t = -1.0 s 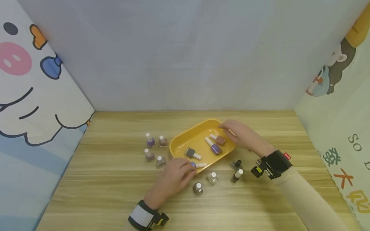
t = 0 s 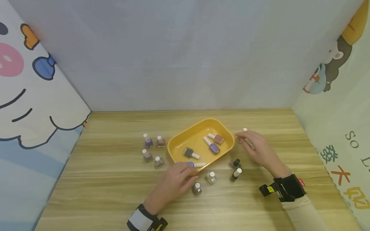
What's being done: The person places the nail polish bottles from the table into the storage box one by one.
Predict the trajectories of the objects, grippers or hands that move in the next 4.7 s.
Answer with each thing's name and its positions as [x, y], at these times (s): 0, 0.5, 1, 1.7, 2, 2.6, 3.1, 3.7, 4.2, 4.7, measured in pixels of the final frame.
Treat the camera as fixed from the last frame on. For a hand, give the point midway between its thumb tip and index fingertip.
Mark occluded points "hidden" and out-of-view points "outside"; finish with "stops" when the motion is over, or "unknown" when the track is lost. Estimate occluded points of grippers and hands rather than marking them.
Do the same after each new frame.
bronze glitter nail polish bottle: [197, 189] [197, 189] [198, 188] [199, 191] [199, 189] [199, 173] [196, 145] [198, 140] [197, 142] hidden
left hand: [195, 173] [202, 184] [200, 185] [200, 184] [201, 182] [199, 167] [196, 140] [200, 134] [201, 139] [203, 141]
right hand: [233, 138] [233, 138] [231, 139] [230, 140] [230, 140] [231, 141] [233, 142] [234, 143] stops

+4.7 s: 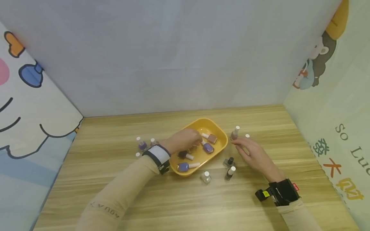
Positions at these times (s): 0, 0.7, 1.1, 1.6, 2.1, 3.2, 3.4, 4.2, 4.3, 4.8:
left hand: [197, 142] [203, 144] [204, 145] [202, 144] [204, 143] [196, 138] [191, 137] [169, 137] [167, 138] [157, 144]
right hand: [229, 144] [229, 145] [229, 146] [229, 146] [228, 147] [226, 150] [226, 150] stops

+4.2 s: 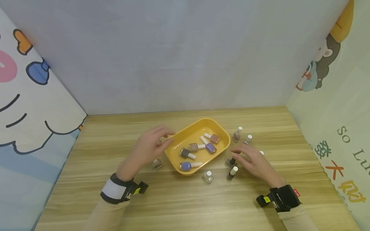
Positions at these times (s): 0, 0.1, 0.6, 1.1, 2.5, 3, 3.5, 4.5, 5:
gray glitter nail polish bottle with black cap: [231, 162] [231, 162] [231, 162] [231, 162] [231, 162] [232, 160] [237, 151] [218, 146] [210, 151]
left hand: [173, 136] [170, 137] [160, 143] [153, 145] [151, 149] [151, 149] [151, 149] [152, 151] [154, 151]
right hand: [228, 152] [227, 152] [227, 153] [226, 156] [226, 158] [228, 156] [230, 146] [210, 143] [204, 148]

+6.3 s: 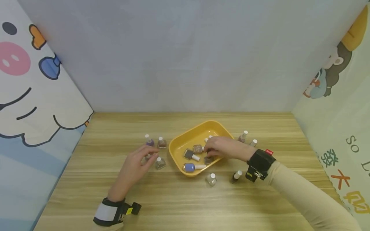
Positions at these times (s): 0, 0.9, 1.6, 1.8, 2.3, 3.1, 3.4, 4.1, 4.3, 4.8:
right hand: [202, 152] [201, 148] [201, 147] [202, 147] [203, 147] [211, 148] [215, 149] [226, 152] [228, 152] [229, 154]

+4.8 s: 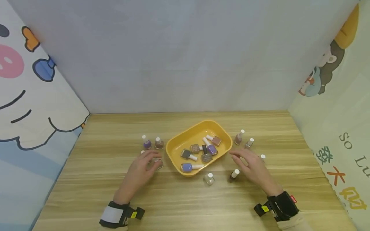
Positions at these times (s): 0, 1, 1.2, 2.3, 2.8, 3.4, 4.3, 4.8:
champagne glitter nail polish bottle: [158, 164] [160, 165] [160, 165] [161, 154] [174, 144] [182, 140] hidden hidden
left hand: [161, 157] [160, 158] [160, 158] [162, 146] [174, 138] [184, 134] [186, 141] [188, 145]

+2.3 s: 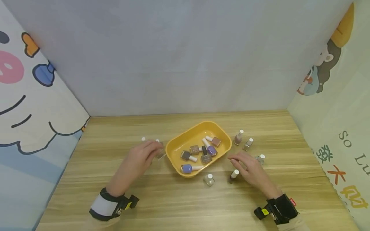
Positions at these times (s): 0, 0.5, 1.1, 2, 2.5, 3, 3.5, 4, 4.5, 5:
champagne glitter nail polish bottle: [160, 155] [173, 145] [181, 141] hidden hidden hidden hidden hidden hidden hidden
left hand: [161, 147] [173, 140] [183, 136] [186, 142] [188, 146] [189, 148] [191, 151] stops

